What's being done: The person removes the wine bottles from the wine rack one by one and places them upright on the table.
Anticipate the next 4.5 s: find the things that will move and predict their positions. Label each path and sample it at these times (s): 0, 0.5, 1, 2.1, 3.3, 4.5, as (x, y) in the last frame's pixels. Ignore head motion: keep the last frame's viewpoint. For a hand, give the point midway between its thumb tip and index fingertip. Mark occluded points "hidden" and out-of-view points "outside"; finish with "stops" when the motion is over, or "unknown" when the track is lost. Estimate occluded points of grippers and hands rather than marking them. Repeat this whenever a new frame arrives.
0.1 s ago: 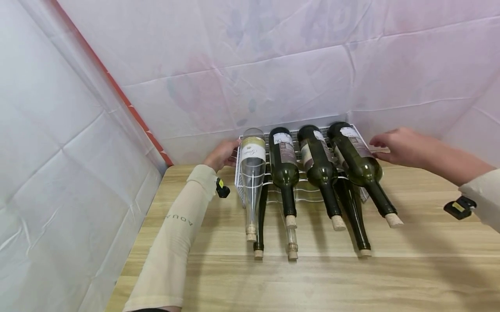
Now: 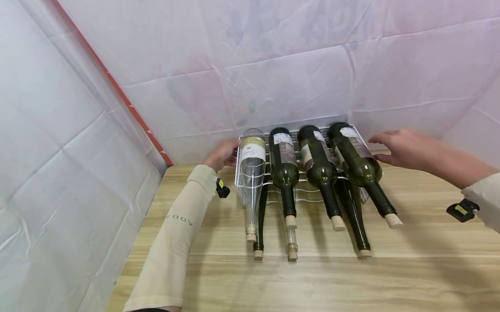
olive green corked wine bottle: (360, 164) (360, 164) (360, 164) (358, 163) (362, 155) (365, 138)
right hand: (385, 151) (383, 154) (380, 166) (372, 167) (380, 151) (378, 138)

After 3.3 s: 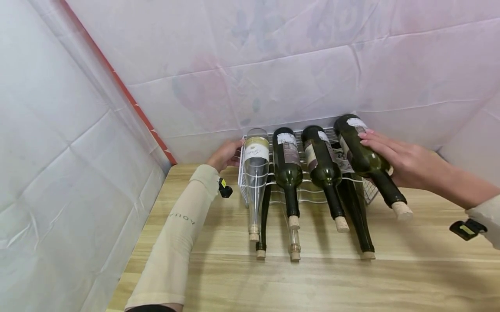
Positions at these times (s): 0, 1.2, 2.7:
olive green corked wine bottle: (367, 156) (370, 139) (363, 117)
right hand: (386, 152) (383, 139) (367, 117)

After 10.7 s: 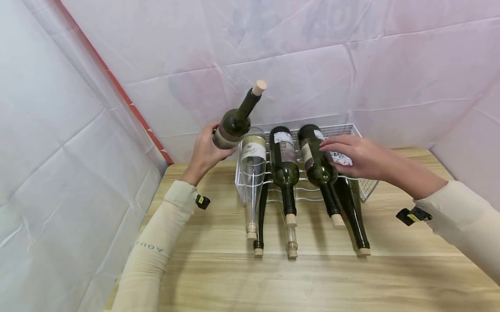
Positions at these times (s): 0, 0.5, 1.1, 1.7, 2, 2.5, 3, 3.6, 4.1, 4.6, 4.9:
olive green corked wine bottle: (235, 124) (223, 127) (210, 133) (199, 140) (195, 142) (192, 145) (188, 146) stops
left hand: (236, 135) (226, 137) (215, 142) (206, 148) (204, 150) (202, 153) (198, 154) (197, 154) (198, 154) (196, 151) (194, 148)
right hand: (336, 157) (339, 164) (338, 171) (332, 175) (333, 176) (333, 174) (333, 173) (333, 173) (333, 175) (334, 169) (335, 168)

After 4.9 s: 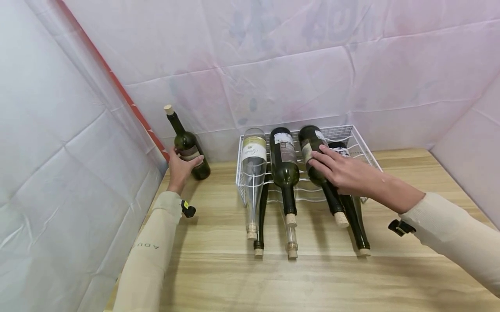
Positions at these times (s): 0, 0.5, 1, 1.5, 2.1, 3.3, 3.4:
dark green corked wine bottle with cream label: (320, 166) (322, 165) (325, 161) (326, 158) (325, 154) (329, 141) (329, 140)
left hand: (195, 148) (191, 145) (190, 144) (189, 144) (195, 139) (235, 139) (237, 139)
right hand: (335, 169) (338, 162) (336, 158) (335, 162) (336, 154) (336, 140) (336, 140)

